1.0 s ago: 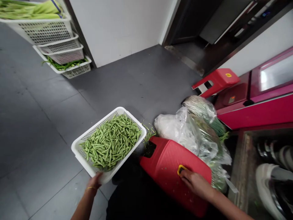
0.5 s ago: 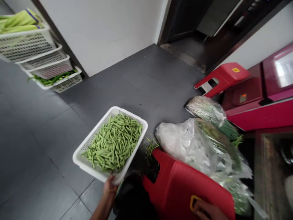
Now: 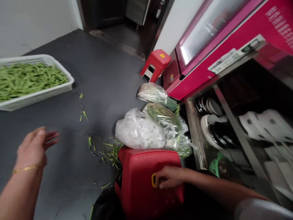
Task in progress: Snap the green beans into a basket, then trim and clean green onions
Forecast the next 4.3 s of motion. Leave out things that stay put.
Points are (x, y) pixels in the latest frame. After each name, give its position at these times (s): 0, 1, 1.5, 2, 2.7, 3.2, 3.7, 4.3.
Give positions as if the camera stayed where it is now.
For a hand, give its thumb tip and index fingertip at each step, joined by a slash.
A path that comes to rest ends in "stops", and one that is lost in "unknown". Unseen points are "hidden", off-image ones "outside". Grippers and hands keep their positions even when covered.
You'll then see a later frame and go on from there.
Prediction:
red plastic stool with yellow handle: (150, 180) (165, 149) stops
clear bag of green onions: (156, 94) (162, 94) (159, 95) (172, 87) outside (167, 200) (156, 183) (183, 172)
left hand: (39, 131)/(44, 129) (157, 154)/(157, 149) unknown
right hand: (162, 189)/(159, 188) (169, 101)/(169, 103) (163, 101)/(164, 102) (170, 80)/(171, 83) unknown

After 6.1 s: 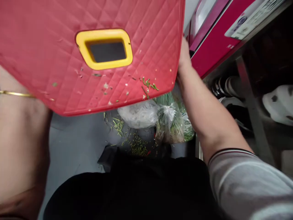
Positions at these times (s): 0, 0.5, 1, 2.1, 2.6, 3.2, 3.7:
whitish translucent plastic bag: (139, 114) (139, 114) hidden (139, 104) stops
clear bag of green onions: (169, 117) (166, 112) (165, 109) (164, 105) (160, 112) stops

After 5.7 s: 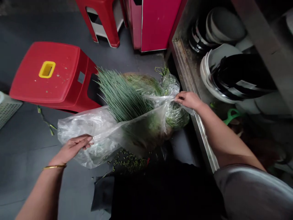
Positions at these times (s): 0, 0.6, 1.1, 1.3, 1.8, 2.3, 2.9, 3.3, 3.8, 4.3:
clear bag of green onions: (133, 113) (136, 115) (135, 113) (136, 113) (134, 114) (132, 109) (135, 110) (139, 120) (143, 123) (138, 121)
left hand: (88, 138)/(89, 142) (144, 166)/(142, 163) (146, 164)/(145, 157) (147, 152)/(148, 148) (140, 154)/(140, 153) (145, 153)/(146, 151) (141, 156)/(142, 153) (134, 185)/(135, 182) (145, 174)/(145, 172) (156, 139)/(157, 139)
right hand: (175, 99)/(175, 98) (166, 147)/(167, 148) (172, 143)/(171, 144) (165, 137)/(165, 137) (164, 143)/(164, 143) (154, 136)/(155, 134) (227, 132)/(225, 131) (248, 148)/(251, 146) unknown

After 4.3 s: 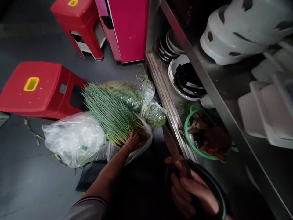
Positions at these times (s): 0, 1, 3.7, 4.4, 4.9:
black-handled scissors: (183, 168) outside hidden outside (98, 208)
right hand: (184, 179)/(176, 172) outside unknown

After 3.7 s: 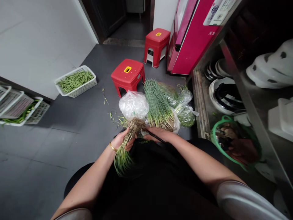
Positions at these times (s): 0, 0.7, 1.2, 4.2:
black-handled scissors: hidden (151, 138) (147, 136) (184, 133)
bunch of green onions: (127, 142) (129, 147) (126, 146) (136, 122)
left hand: (130, 128)/(137, 137) (138, 143)/(138, 145) (134, 142)/(136, 142) (162, 129)/(165, 130)

